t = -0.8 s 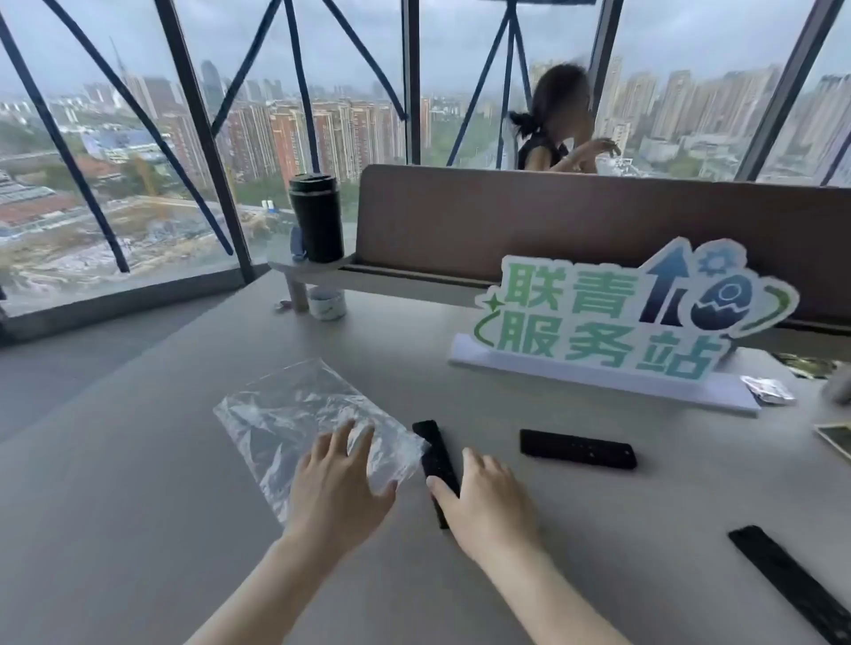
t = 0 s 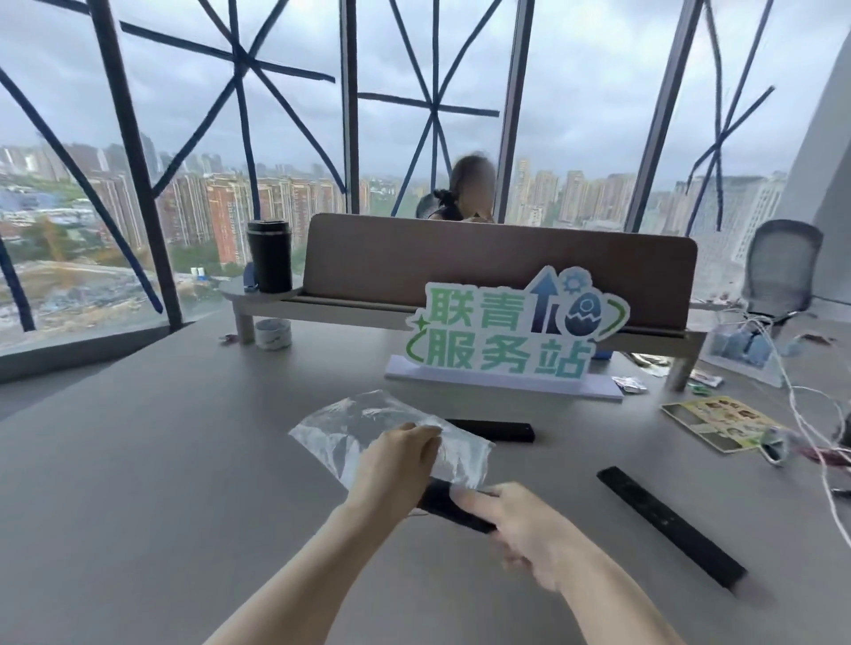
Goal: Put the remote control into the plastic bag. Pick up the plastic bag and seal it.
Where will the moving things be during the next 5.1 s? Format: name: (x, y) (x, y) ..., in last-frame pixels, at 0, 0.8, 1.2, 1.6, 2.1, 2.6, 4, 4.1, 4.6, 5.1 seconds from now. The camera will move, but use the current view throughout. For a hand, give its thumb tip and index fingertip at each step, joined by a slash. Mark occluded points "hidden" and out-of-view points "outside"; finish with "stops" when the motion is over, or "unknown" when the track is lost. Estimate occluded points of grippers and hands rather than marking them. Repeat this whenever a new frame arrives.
clear plastic zip bag: (386, 442) (409, 461) (419, 452) (437, 464) (438, 470) (433, 469) (558, 486) (565, 488) (622, 510) (634, 507)
black remote control: (448, 503) (459, 511) (459, 511) (459, 511) (459, 511) (459, 511) (506, 557) (523, 568) (556, 585) (559, 573)
black remote control: (488, 431) (485, 429) (600, 457) (506, 485) (506, 485) hidden (576, 594) (588, 601) (629, 627) (630, 605)
long black remote control: (670, 527) (670, 527) (670, 527) (670, 527) (664, 518) (482, 492) (551, 536) (557, 533) (577, 560) (590, 568)
left hand: (434, 434)/(440, 434) (427, 466)/(441, 464) (478, 432)/(479, 454) (495, 442)/(502, 442) (492, 462)/(492, 486) (484, 460)/(493, 458) (464, 364)/(469, 344) (459, 363)/(461, 361) (552, 352)/(554, 355) (568, 346)/(568, 352)
right hand: (448, 496)/(471, 525) (506, 433)/(518, 422) (599, 474)/(609, 484) (541, 496)/(531, 497) (676, 555)/(706, 566) (521, 505)/(514, 523) (647, 318)/(639, 340) (663, 323)/(651, 346) (611, 348)/(617, 322) (579, 343)/(592, 358)

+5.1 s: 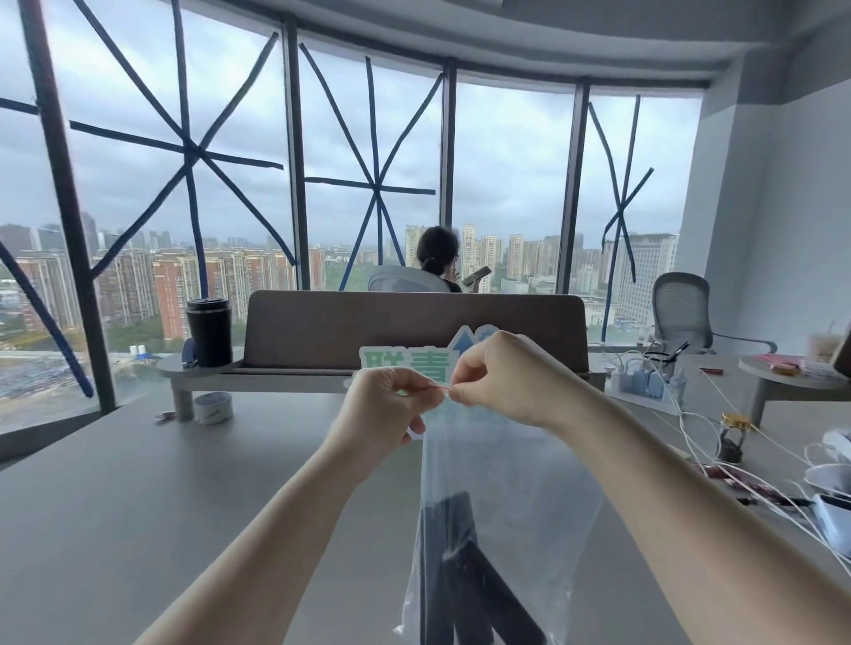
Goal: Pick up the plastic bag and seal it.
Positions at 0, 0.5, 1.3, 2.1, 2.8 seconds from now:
clear plastic zip bag: (500, 519) (495, 525) (434, 501) (329, 463) (245, 455)
black remote control: (436, 580) (433, 582) (379, 546) (273, 496) (226, 440)
black remote control: (469, 585) (463, 566) (423, 538) (319, 490) (244, 439)
long black remote control: (496, 592) (496, 617) (438, 602) (327, 535) (251, 433)
left hand: (443, 392)/(441, 397) (438, 393)/(439, 403) (357, 380)/(358, 387) (268, 357)/(270, 358) (170, 467)/(177, 469)
right hand: (448, 389)/(459, 400) (448, 389)/(458, 405) (513, 400)/(520, 417) (391, 354)/(406, 369) (275, 476)/(281, 483)

